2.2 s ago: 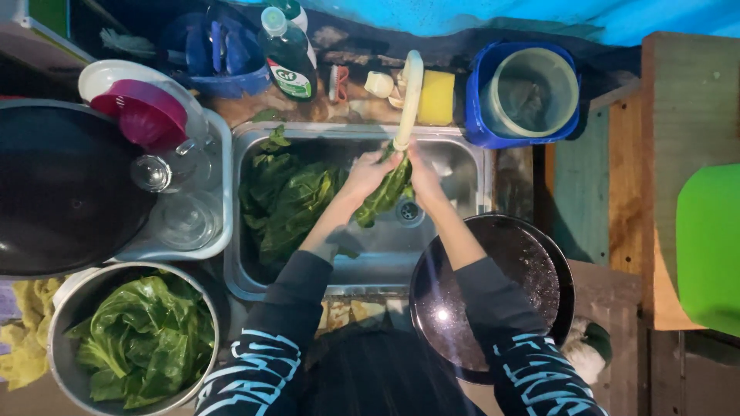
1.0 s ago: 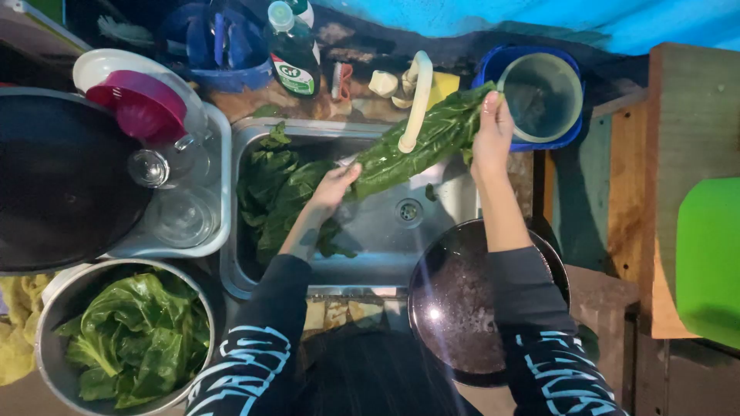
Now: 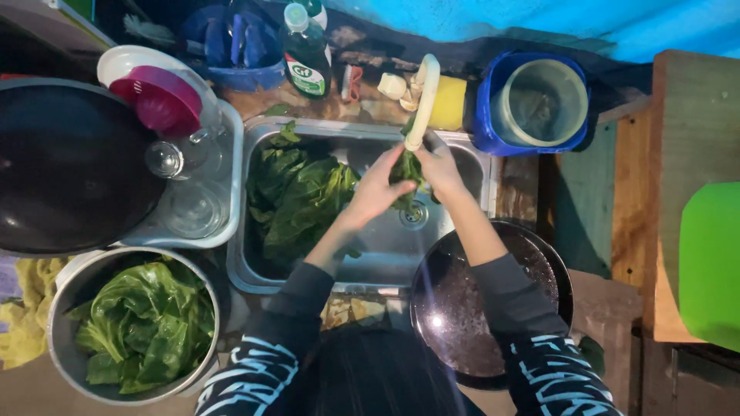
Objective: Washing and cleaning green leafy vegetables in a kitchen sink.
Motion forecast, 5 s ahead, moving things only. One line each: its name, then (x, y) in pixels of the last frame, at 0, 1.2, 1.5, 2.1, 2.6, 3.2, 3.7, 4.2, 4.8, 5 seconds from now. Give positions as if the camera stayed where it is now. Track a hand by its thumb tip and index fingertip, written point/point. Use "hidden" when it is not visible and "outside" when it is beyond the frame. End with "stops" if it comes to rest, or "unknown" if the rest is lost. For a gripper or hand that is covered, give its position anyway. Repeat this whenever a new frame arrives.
long dark green chard leaf: (407, 173) (402, 167) (405, 176) (183, 282) (85, 325) (104, 322) (90, 322) (86, 325) (132, 306) (132, 306)
crumpled yellow-green leaf: hidden hidden hidden hidden (294, 201) (294, 201) (294, 201) (304, 214) (389, 188) (446, 175)
left hand: (413, 186)/(403, 144) (385, 181)/(388, 177) (351, 207)/(353, 204) (161, 284)/(169, 270) (81, 336)/(26, 327) (156, 324)/(116, 295) (175, 325)/(153, 299) (175, 324)/(146, 299) (253, 264)/(228, 251) (278, 250)/(262, 235)
right hand: (413, 140)/(409, 135) (439, 110)/(442, 101) (461, 134)/(463, 127) (195, 280)/(197, 256) (147, 312)/(119, 306) (132, 334)/(112, 303) (296, 211)/(291, 198) (319, 216)/(318, 206) (419, 173)/(419, 161) (450, 163)/(456, 156)

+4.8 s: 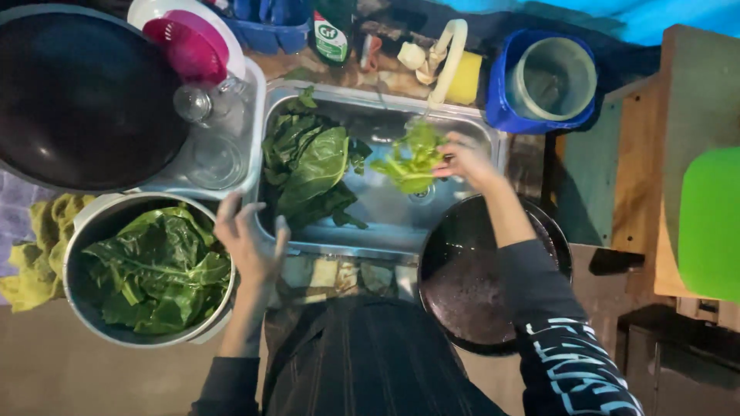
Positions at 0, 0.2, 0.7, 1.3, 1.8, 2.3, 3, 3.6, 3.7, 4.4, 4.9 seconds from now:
crumpled yellow-green leaf: (413, 159) (475, 143) (458, 157) stops
bunch of small green leaf pieces: hidden hidden (365, 156) (380, 174) (397, 141) (388, 153) (417, 161) (403, 161) (402, 163) (407, 149) (407, 148)
left hand: (278, 220)/(255, 204) (302, 210)/(288, 193) (314, 221)/(306, 205) (343, 223)/(345, 207) (344, 229)/(345, 224) (361, 160)/(364, 148) (413, 122)/(411, 114) (410, 129)/(408, 131) (410, 128)/(410, 130) (401, 124)/(406, 121) (397, 138)/(404, 129)
right hand: (442, 149)/(442, 138) (473, 141)/(479, 136) (362, 191)/(365, 173) (378, 175)/(376, 170) (392, 128)/(388, 127) (405, 120)/(401, 102) (410, 134)/(417, 113) (427, 124)/(421, 118) (426, 127)/(422, 119) (406, 136)/(410, 125) (405, 138)/(424, 123)

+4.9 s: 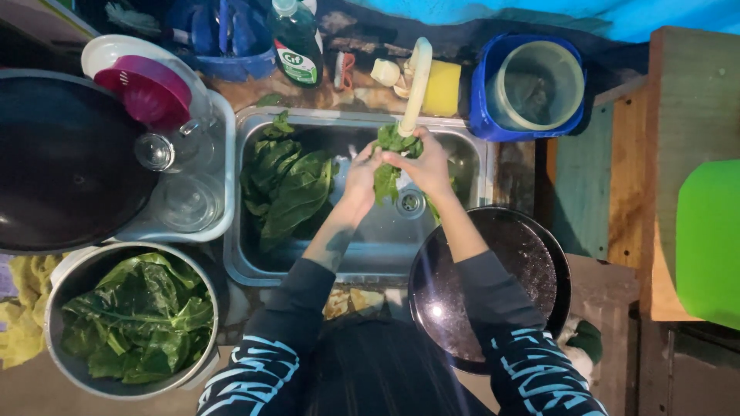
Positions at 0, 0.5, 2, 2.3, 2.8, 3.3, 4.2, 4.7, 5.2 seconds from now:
bunch of small green leaf pieces: (392, 159) (384, 161) (385, 113) (374, 122) (292, 162) (101, 285) (117, 291) (92, 303) (154, 295)
tiny green leaf scrap: hidden hidden (386, 169) (382, 168) (366, 162) (209, 274) hidden hidden hidden
broad chard leaf with thick pale stem: (298, 194) (298, 194) (298, 194) (298, 194) (298, 194) (298, 194) (298, 194) (323, 184) (384, 166)
left hand: (381, 150)/(387, 140) (369, 150)/(375, 145) (392, 120)/(391, 113) (382, 131)/(378, 113) (303, 167)/(298, 154) (128, 292)/(86, 264) (189, 301)/(153, 273) (180, 310)/(141, 279) (180, 301)/(180, 299)
right hand: (387, 151)/(406, 134) (407, 141)/(402, 136) (378, 170)/(378, 163) (385, 175)/(384, 168) (366, 155)/(367, 157) (218, 264)/(214, 257) (276, 187)/(278, 184) (346, 163)/(345, 159) (410, 127)/(405, 119)

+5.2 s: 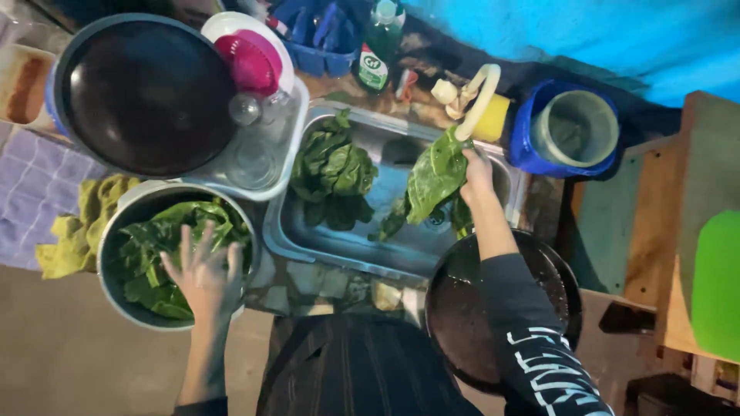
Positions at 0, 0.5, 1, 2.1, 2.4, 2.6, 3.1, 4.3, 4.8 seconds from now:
broad chard leaf with thick pale stem: (432, 177) (454, 176) (440, 191) (433, 149) (457, 163) (459, 171) (476, 157) (505, 144) (450, 180)
left hand: (241, 247)/(238, 247) (448, 189)/(434, 150) (431, 157)/(426, 160) (449, 168)/(443, 144) (453, 158)/(453, 134) (468, 141)/(461, 123) (458, 158)/(461, 160) (455, 144)/(465, 146) (442, 148)/(451, 153)
right hand: (465, 146)/(461, 139) (474, 150)/(477, 144) (478, 152)/(478, 151) (454, 134)/(446, 133) (465, 140)/(459, 141) (478, 133)/(471, 134) (507, 118)/(500, 126) (565, 118)/(550, 121) (467, 209)/(452, 193)

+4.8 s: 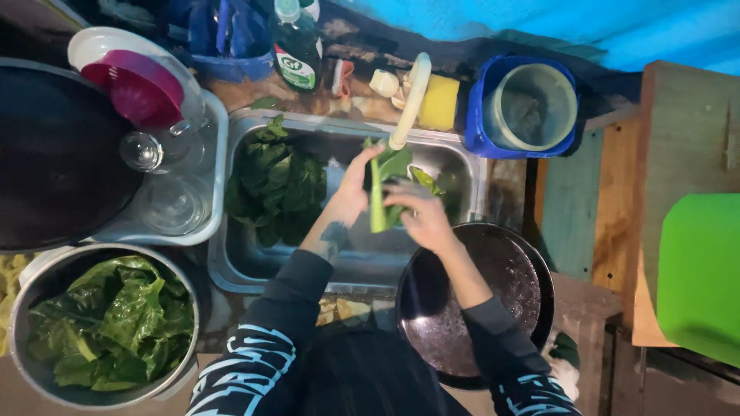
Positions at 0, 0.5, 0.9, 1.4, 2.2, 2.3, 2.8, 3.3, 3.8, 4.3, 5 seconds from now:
broad chard leaf with thick pale stem: (388, 183) (371, 167) (391, 161) (381, 167) (371, 171) (371, 173) (347, 202) (154, 276) (123, 303) (124, 310) (120, 294)
rounded veined chard leaf: hidden hidden hidden hidden hidden hidden (284, 184) (284, 184) (284, 184) (292, 187) (359, 171)
left hand: (376, 144)/(390, 148) (377, 157)/(382, 151) (392, 144)/(378, 140) (388, 152)/(366, 133) (385, 201)/(384, 187) (386, 200)/(385, 186) (355, 216)/(350, 218) (157, 325)/(97, 290) (136, 321)/(108, 294) (140, 319)/(114, 291) (165, 298)/(149, 275)
right hand: (411, 213)/(391, 199) (374, 152)/(386, 136) (405, 136)/(379, 138) (399, 145)/(387, 145) (357, 148)/(359, 137) (353, 141)/(354, 141) (326, 161)/(335, 187) (128, 266)/(142, 244) (260, 225)/(261, 220) (307, 205)/(316, 203) (391, 164)/(369, 161)

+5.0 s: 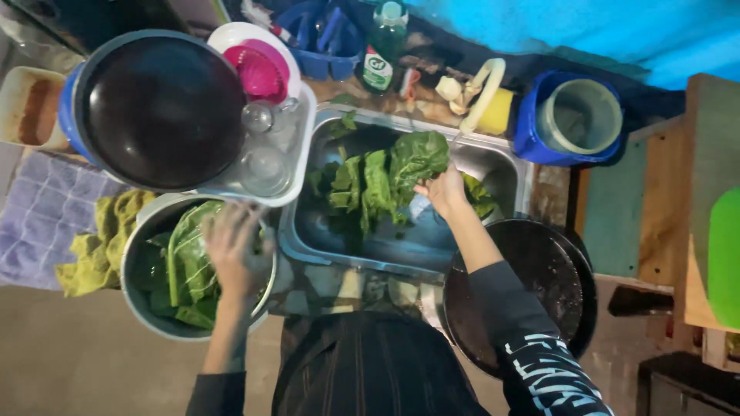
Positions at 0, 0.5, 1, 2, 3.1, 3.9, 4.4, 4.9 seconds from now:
rounded veined chard leaf: (416, 162) (416, 147) (406, 157) (444, 159) (481, 150) (469, 166) (455, 153) (422, 149)
left hand: (268, 231)/(263, 207) (416, 176)/(390, 130) (412, 158)/(394, 140) (439, 152)/(438, 140) (482, 138)/(469, 145) (463, 176)/(469, 150) (450, 152)/(449, 146) (409, 149)/(426, 142)
right hand: (448, 156)/(427, 154) (451, 134)/(433, 142) (442, 151)/(429, 155) (467, 136)/(469, 127) (511, 122)/(510, 120) (498, 148)/(490, 146) (468, 160)/(491, 149) (457, 142)/(451, 141)

